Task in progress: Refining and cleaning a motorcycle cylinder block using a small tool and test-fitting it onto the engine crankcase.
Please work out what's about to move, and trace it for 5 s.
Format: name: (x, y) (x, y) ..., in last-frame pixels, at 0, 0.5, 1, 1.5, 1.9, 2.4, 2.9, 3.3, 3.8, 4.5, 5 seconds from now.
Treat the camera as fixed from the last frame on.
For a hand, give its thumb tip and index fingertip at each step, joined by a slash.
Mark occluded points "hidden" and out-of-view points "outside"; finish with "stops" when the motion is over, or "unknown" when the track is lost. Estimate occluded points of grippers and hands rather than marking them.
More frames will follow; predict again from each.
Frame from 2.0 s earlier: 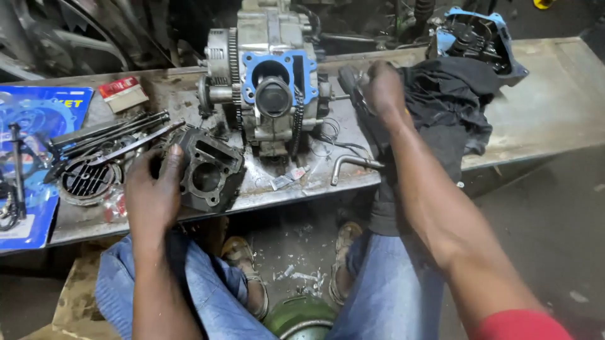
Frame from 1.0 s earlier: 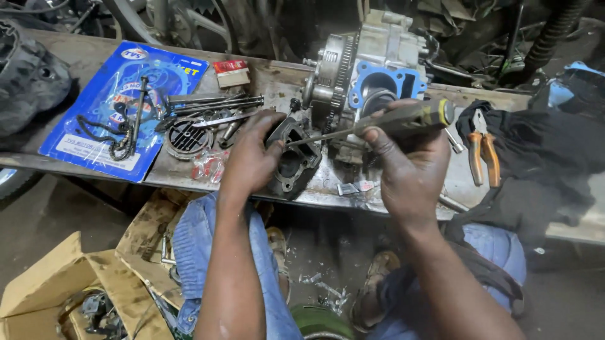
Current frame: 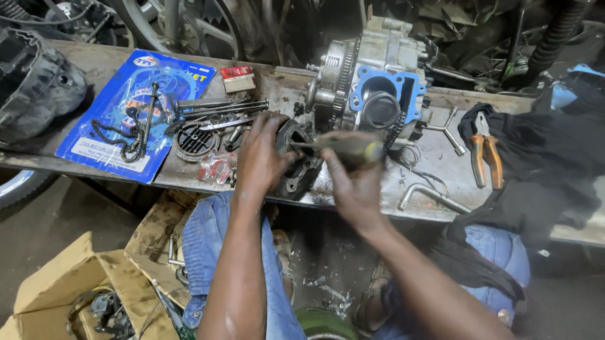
finned metal cylinder block: (297, 161) (296, 159) (295, 158) (296, 160) (297, 159) (298, 159) (299, 161) (300, 160) (299, 159) (298, 161) (315, 167)
black and yellow screwdriver handle: (355, 150) (369, 146) (376, 136) (358, 144) (382, 138) (379, 154) (366, 162) (380, 158) (363, 152) (360, 154) (490, 129)
thin metal screwdriver shaft: (304, 144) (311, 144) (312, 142) (308, 144) (317, 143) (318, 147) (314, 151) (318, 149) (312, 147) (312, 147) (404, 197)
left hand: (296, 159)/(286, 120) (300, 157)/(288, 119) (299, 159)/(285, 117) (299, 160)/(286, 119) (302, 160)/(289, 118) (301, 163)/(292, 117) (300, 164)/(293, 119) (299, 163)/(292, 118) (301, 164)/(292, 120) (302, 165)/(289, 118) (299, 180)/(324, 130)
right hand: (323, 151)/(336, 139) (337, 146)/(349, 136) (346, 138)/(362, 129) (332, 144)/(336, 135) (360, 140)/(370, 132) (353, 149)/(366, 139) (339, 158)/(351, 147) (352, 152)/(363, 143) (336, 150)/(344, 140) (335, 150)/(343, 141) (444, 150)/(464, 128)

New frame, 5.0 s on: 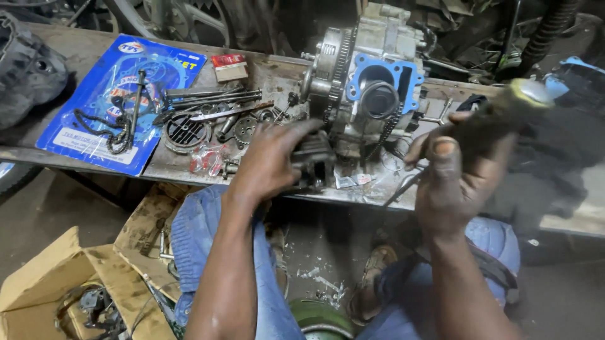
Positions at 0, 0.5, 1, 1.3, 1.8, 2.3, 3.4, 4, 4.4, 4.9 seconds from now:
finned metal cylinder block: (310, 159) (319, 154) (321, 163) (290, 126) (281, 136) (287, 137) (303, 143) (296, 127) (289, 136) (300, 132)
black and yellow screwdriver handle: (496, 118) (410, 134) (371, 147) (358, 131) (300, 164) (321, 174) (374, 166) stops
thin metal screwdriver shaft: (402, 189) (311, 262) (311, 262) (311, 262) (311, 262) (311, 262) (311, 262) (311, 262) (310, 222) (308, 175)
left hand: (294, 172)/(320, 120) (302, 164)/(332, 115) (312, 165)/(345, 110) (264, 100)/(287, 45) (265, 102)/(272, 104) (293, 130)/(287, 111) (299, 125)/(293, 120) (292, 101)/(284, 108) (286, 113)/(287, 106) (293, 106)/(297, 102)
right hand: (446, 141)/(466, 118) (368, 147)/(378, 135) (345, 168)/(327, 135) (316, 144)/(321, 133) (279, 168)/(286, 159) (297, 176)/(305, 162) (319, 250)/(318, 254) (307, 269)/(312, 257) (323, 257)/(326, 258) (329, 208)/(321, 216)

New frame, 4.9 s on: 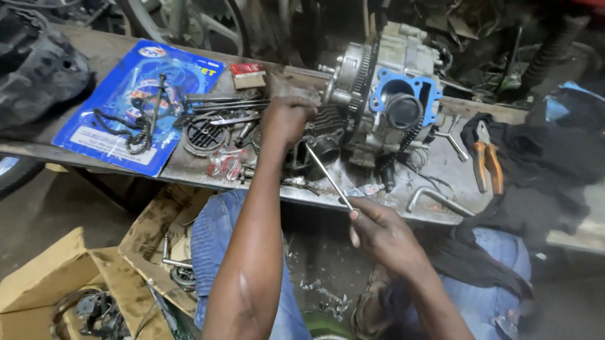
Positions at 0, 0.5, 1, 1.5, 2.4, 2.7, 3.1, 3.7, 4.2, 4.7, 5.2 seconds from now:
finned metal cylinder block: (319, 137) (317, 134) (319, 138) (339, 144) (334, 127) (329, 133) (312, 154) (329, 144) (328, 150) (322, 141) (330, 132)
thin metal screwdriver shaft: (330, 178) (333, 179) (329, 183) (324, 188) (358, 178) (357, 170) (353, 171) (356, 163) (350, 175) (356, 166) (362, 171)
left hand: (314, 112)/(317, 108) (316, 110)/(314, 111) (322, 116)/(317, 117) (332, 129)/(324, 126) (341, 147)/(306, 102) (328, 168)/(305, 100) (321, 157)/(296, 97) (323, 116)/(307, 107) (321, 119)/(306, 128) (312, 111)/(299, 128) (354, 134)/(358, 129)
right hand: (349, 211)/(340, 219) (356, 213)/(345, 203) (348, 218)/(331, 207) (331, 221)/(320, 212) (375, 198)/(351, 188) (384, 193)/(356, 185) (386, 193)/(362, 186) (379, 194)/(363, 181) (361, 208)/(354, 192) (368, 203)/(362, 186) (373, 212)/(368, 188)

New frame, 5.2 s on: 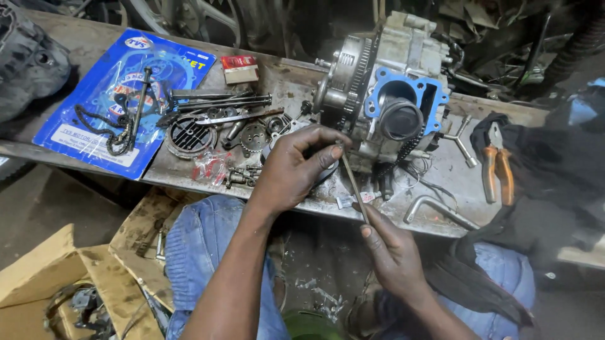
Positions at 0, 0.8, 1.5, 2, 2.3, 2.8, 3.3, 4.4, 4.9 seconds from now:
small metal dowel pin: (339, 144) (302, 117) (317, 125) (321, 127) (339, 148) (350, 156) hidden hidden hidden
left hand: (343, 150)/(349, 143) (298, 123)/(307, 107) (316, 128)/(314, 111) (318, 129)/(326, 117) (339, 141)/(344, 138) (345, 145)/(352, 151) (283, 118)/(288, 121) (233, 158)/(231, 154) (251, 126)/(242, 145)
right hand: (366, 231)/(362, 203) (364, 215)/(360, 207) (345, 200)/(342, 177) (344, 177)/(341, 162) (344, 162)/(344, 147) (354, 162)/(354, 159) (363, 169)/(359, 166) (348, 180)/(342, 178) (355, 182)/(351, 196)

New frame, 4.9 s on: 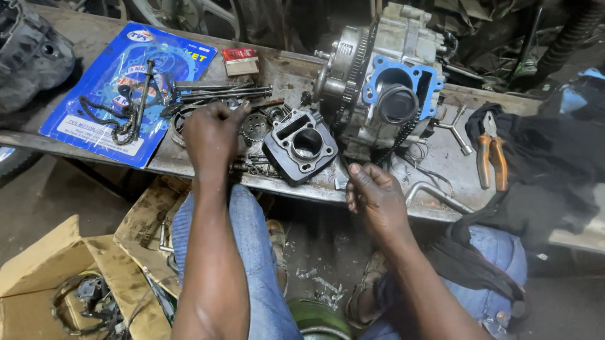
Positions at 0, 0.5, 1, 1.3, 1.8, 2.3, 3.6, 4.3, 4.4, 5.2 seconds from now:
finned metal cylinder block: (301, 145) (305, 148) (305, 147) (307, 146) (308, 140) (283, 119) (314, 158) (312, 162) (313, 162) (315, 166)
black cloth rag: (544, 178) (544, 178) (544, 178) (544, 178) (544, 178) (555, 180) hidden (461, 175) (459, 174) (444, 171)
left hand: (252, 114)/(244, 133) (304, 149)/(285, 118) (304, 167)/(296, 131) (318, 165)/(304, 126) (324, 141)/(302, 111) (296, 116)/(270, 93) (323, 186)/(309, 113) (317, 202)/(305, 128) (316, 203)/(306, 128) (318, 212)/(297, 126)
right hand: (353, 166)/(350, 181) (354, 172)/(362, 186) (376, 163)/(384, 178) (475, 138)/(463, 156) outside/(583, 158) (462, 222)/(467, 220) unknown

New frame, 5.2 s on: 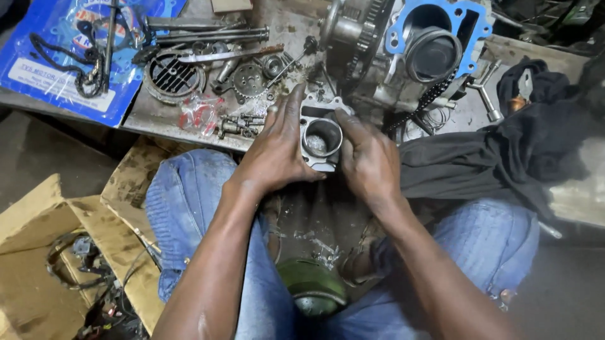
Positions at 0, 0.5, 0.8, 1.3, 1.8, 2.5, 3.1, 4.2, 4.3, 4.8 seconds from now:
finned metal cylinder block: (320, 136) (322, 142) (322, 137) (320, 142) (325, 139) (325, 141) (324, 142) (321, 143) (323, 143) (328, 148)
black cloth rag: (501, 161) (511, 177) (539, 182) (532, 162) (585, 187) (579, 178) (557, 196) (559, 248) (571, 253) (549, 215)
left hand: (320, 188)/(299, 84) (320, 188)/(299, 89) (323, 189)/(300, 89) (322, 188)/(301, 92) (324, 192)/(305, 93) (324, 194)/(305, 93) (326, 189)/(305, 93) (314, 185)/(295, 98) (316, 193)/(293, 100) (333, 181)/(313, 113)
right hand: (348, 144)/(336, 116) (349, 176)/(343, 144) (358, 177)/(348, 156) (349, 145)/(332, 122) (385, 150)/(363, 130) (380, 193)/(354, 169) (345, 207)/(335, 171) (352, 196)/(335, 165) (379, 186)/(363, 158) (355, 163)/(340, 138)

